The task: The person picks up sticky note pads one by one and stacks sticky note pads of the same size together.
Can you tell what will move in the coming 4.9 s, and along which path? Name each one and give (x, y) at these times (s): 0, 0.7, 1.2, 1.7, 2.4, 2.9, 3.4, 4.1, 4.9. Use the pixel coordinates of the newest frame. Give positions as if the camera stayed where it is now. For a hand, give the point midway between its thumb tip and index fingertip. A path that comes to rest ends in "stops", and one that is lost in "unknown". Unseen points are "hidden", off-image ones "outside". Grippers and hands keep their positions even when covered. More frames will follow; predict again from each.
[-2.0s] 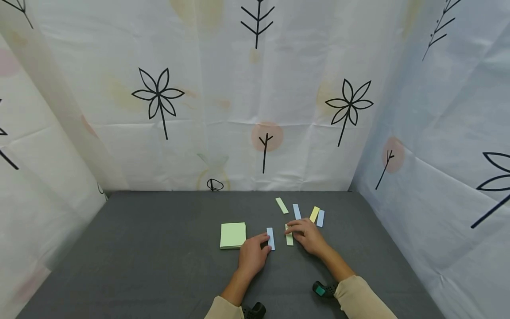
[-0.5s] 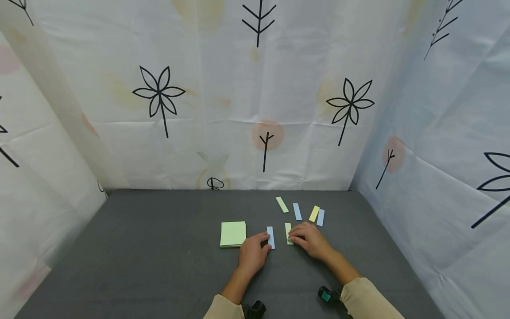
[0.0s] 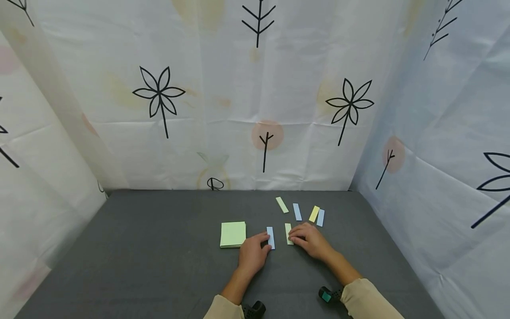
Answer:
narrow light green sticky note pad: (288, 234) (289, 235) (289, 236) (285, 234) (276, 236) (273, 239) stops
right hand: (289, 240) (289, 227) (289, 229) (284, 226) (274, 228) (274, 230) (272, 230) (271, 230) (283, 216)

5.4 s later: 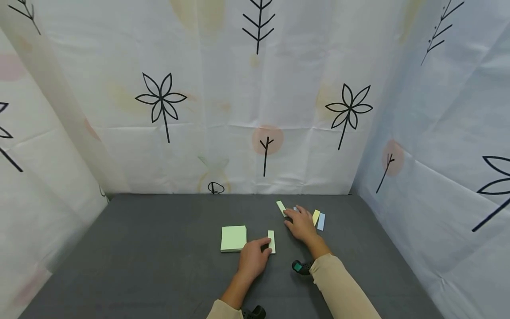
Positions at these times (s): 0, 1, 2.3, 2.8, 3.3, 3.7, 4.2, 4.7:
narrow light green sticky note pad: (282, 208) (285, 217) (286, 225) stops
right hand: (284, 218) (288, 232) (282, 232) (283, 232) (283, 231) (283, 230) (283, 228) (284, 225)

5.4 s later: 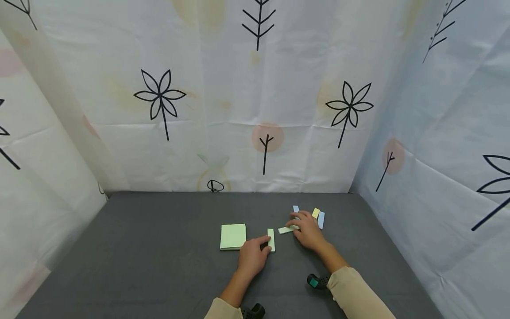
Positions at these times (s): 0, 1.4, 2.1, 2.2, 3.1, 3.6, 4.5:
narrow light green sticky note pad: (287, 229) (289, 234) (289, 234) (289, 234) (290, 235) (290, 239) (274, 238)
right hand: (291, 229) (289, 244) (291, 242) (291, 242) (288, 229) (288, 230) (273, 229)

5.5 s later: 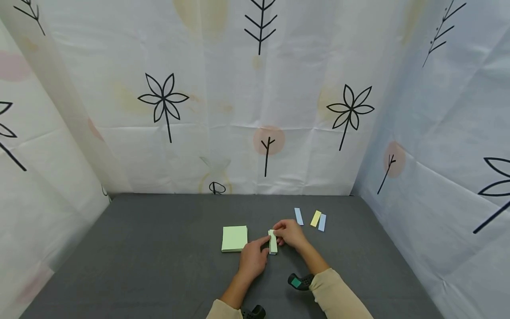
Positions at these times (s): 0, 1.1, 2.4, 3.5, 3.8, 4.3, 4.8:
narrow light blue sticky note pad: (299, 216) (299, 216) (299, 216) (298, 216) (295, 220) (291, 226) (290, 230)
right hand: (272, 233) (271, 234) (271, 232) (296, 220) (293, 224) (288, 230) (289, 234)

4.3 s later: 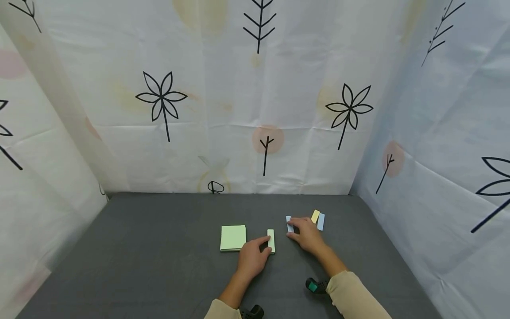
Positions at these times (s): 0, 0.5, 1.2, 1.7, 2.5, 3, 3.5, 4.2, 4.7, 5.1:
narrow light blue sticky note pad: (290, 225) (289, 229) (288, 229) (288, 230) (288, 230) (288, 231) (285, 234) (273, 236) stops
right hand: (287, 230) (288, 234) (288, 237) (288, 236) (287, 225) (288, 225) (283, 226) (272, 229) stops

